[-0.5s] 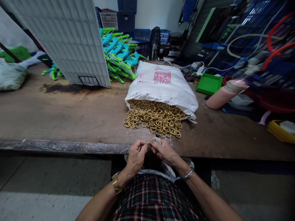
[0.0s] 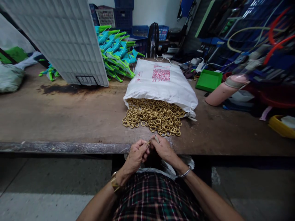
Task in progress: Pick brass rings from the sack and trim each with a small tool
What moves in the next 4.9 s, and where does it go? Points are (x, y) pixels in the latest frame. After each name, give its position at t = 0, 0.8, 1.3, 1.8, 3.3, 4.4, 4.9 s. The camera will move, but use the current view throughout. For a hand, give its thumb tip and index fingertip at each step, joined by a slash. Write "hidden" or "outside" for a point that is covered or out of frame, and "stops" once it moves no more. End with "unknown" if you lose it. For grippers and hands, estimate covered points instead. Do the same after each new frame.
small white-handled trimming tool: (157, 139) (152, 135) (153, 128) (154, 128) (159, 134) (151, 142) (142, 128)
bunch of brass rings: (140, 150) (143, 156) (139, 154) (138, 152) (142, 142) hidden (136, 151)
brass ring: hidden hidden hidden (151, 130) (152, 138) (147, 140) hidden
left hand: (148, 143)/(148, 148) (147, 144)/(147, 151) (144, 144)/(145, 143) (141, 141)/(140, 145) (151, 139)/(150, 142) (147, 139)/(146, 144) (139, 139)/(140, 143)
right hand: (152, 140)/(151, 145) (155, 138)/(152, 135) (155, 129)/(155, 126) (157, 129)/(155, 127) (153, 134)/(155, 139) (152, 144)/(149, 144) (146, 129)/(144, 127)

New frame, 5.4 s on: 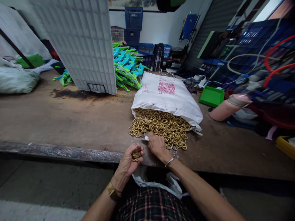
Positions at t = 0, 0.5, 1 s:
small white-handled trimming tool: (146, 138) (155, 143) (158, 145)
bunch of brass rings: (136, 156) (138, 156) (138, 150)
left hand: (138, 145)/(139, 147) (141, 144)/(140, 143) (148, 147)/(147, 150)
right hand: (151, 138)/(150, 138) (151, 143)/(151, 146) (151, 146)/(152, 150)

